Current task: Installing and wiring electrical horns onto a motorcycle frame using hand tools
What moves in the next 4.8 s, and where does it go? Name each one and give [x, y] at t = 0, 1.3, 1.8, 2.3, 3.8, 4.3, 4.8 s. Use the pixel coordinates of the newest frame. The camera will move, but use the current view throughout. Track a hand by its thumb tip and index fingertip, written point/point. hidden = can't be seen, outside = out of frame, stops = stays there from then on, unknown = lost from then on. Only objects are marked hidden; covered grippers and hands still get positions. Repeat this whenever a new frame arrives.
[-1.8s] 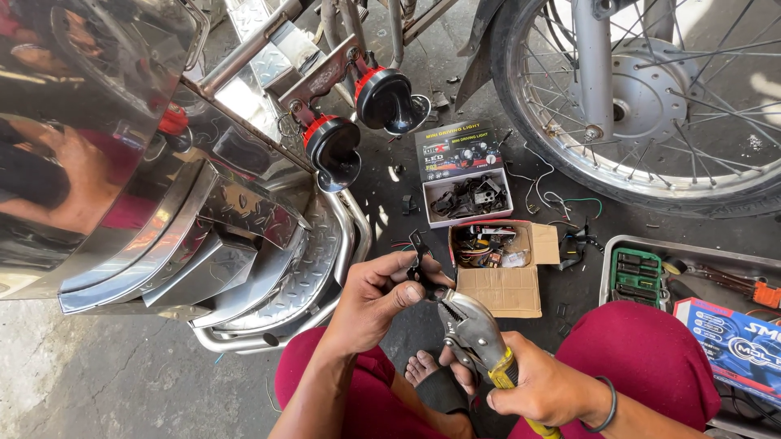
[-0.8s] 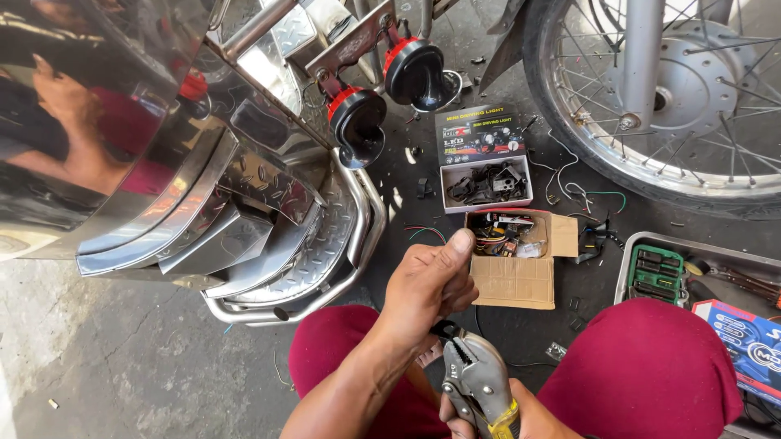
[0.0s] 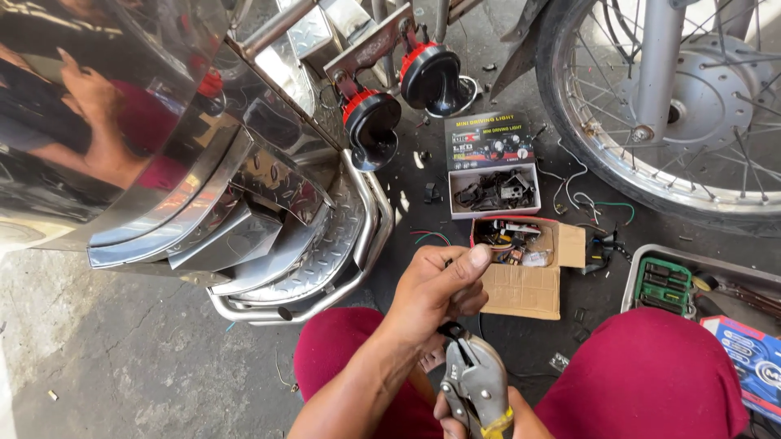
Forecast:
black perforated metal bracket: [450, 327] [490, 279] hidden hidden [388, 214] [380, 229] [428, 249]
left hand: [485, 254]/[448, 289] [490, 292]/[513, 260] [443, 258]/[454, 220] [393, 224]/[397, 204] [399, 236]/[381, 208] [396, 238]/[379, 210] [418, 259]/[422, 240]

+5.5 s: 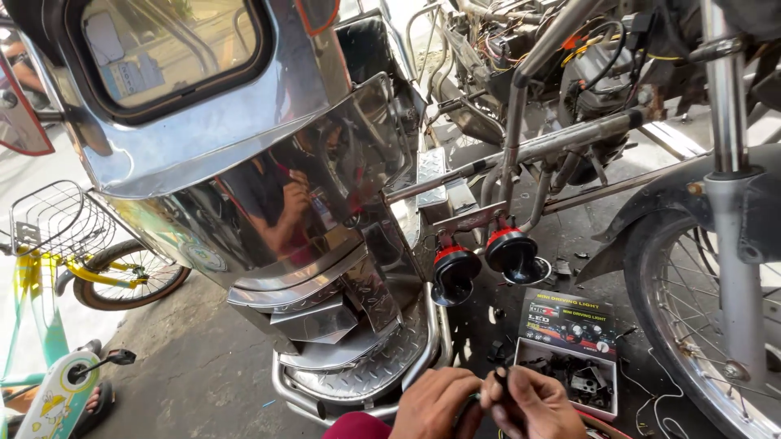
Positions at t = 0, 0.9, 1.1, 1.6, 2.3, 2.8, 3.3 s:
black perforated metal bracket: hidden hidden hidden hidden [517, 337] [459, 195] [458, 198]
black metal clamp piece: [500, 376] [593, 329] [608, 321] [660, 259] [535, 205] [487, 184] [486, 190]
left hand: [486, 393]/[480, 383] [591, 383]/[563, 386] [611, 379]/[579, 379] [598, 321]/[668, 152] [495, 363]/[586, 291] [458, 204]/[463, 190] [452, 211]/[459, 192]
right hand: [519, 370]/[497, 391] [598, 319]/[596, 355] [614, 309]/[612, 349] [671, 262]/[654, 292] [541, 350]/[526, 334] [474, 201]/[482, 173] [475, 202]/[480, 184]

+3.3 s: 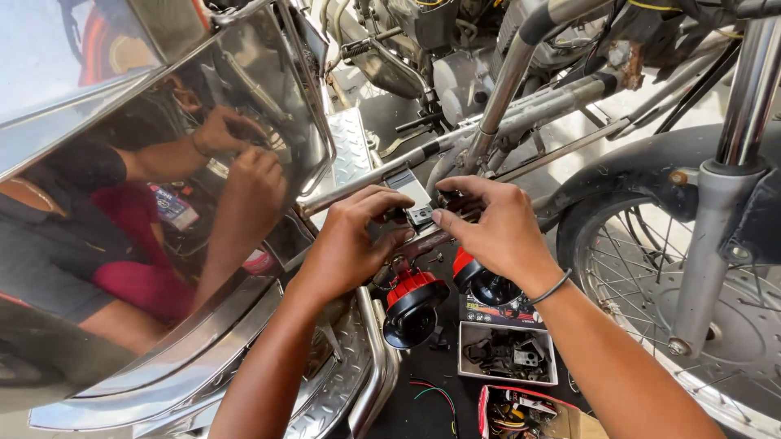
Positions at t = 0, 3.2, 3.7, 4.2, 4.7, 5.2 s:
black perforated metal bracket: [415, 216] [440, 197] [433, 202] [431, 206] [421, 202] [426, 199]
black metal clamp piece: [449, 199] hidden hidden [459, 183] [449, 176] [453, 177]
left hand: [408, 235]/[416, 207] [418, 213]/[431, 181] [424, 216]/[428, 191] [418, 211]/[429, 195] [412, 199]/[422, 192] [416, 202]/[421, 197]

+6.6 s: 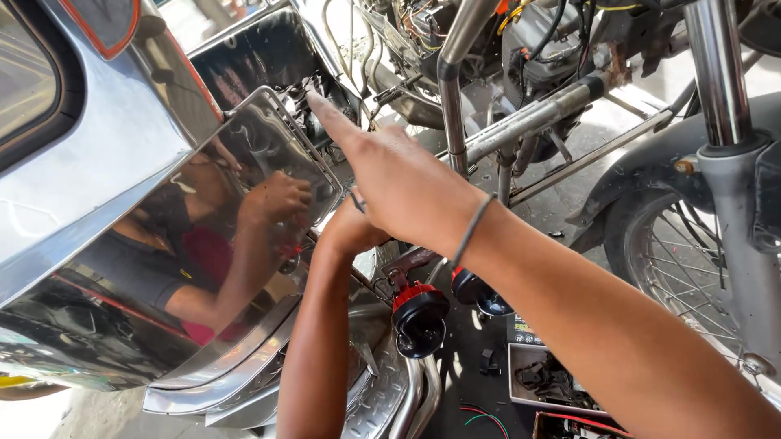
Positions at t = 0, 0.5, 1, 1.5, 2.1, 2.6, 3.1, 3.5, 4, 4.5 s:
black perforated metal bracket: [414, 224] [408, 221] [409, 224] [399, 218] [410, 228] [404, 219] [406, 217] [408, 219] [425, 227] [422, 231]
black metal clamp piece: [358, 201] [408, 224] [446, 241] [448, 256] [450, 275] [464, 270] [457, 278] [464, 283] [452, 296] [451, 303]
left hand: [400, 232]/[394, 223] [410, 221]/[412, 212] [404, 225]/[409, 216] [392, 221]/[399, 214] [403, 223]/[410, 221] [398, 222]/[404, 215] [398, 221]/[405, 212] [401, 222]/[406, 213] [415, 231]/[423, 229] [411, 232]/[421, 234]
right hand: [379, 185]/[316, 99] [454, 233]/[422, 213] [435, 252]/[434, 233] [433, 255]/[428, 242] [455, 274]/[435, 239] [431, 255]/[433, 240] [438, 275]/[424, 260] [430, 277]/[443, 250] [439, 283]/[436, 267] [437, 290]/[448, 274]

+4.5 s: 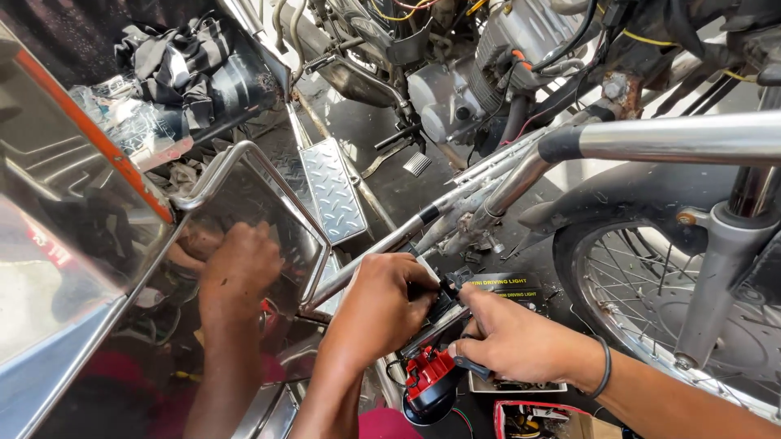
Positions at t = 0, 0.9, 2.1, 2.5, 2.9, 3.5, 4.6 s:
black metal clamp piece: [472, 365] [481, 336] [470, 253] [469, 258] [468, 265] hidden outside
left hand: [431, 295]/[443, 296] [429, 297]/[439, 292] [430, 306]/[435, 287] [429, 309]/[457, 273] [436, 298]/[466, 294] [443, 312]/[441, 289] [454, 285]/[440, 250]
right hand: [453, 349]/[463, 329] [451, 319]/[444, 304] [451, 264]/[448, 246] [450, 258]/[441, 237] [459, 281]/[437, 255] [498, 300]/[489, 276] outside

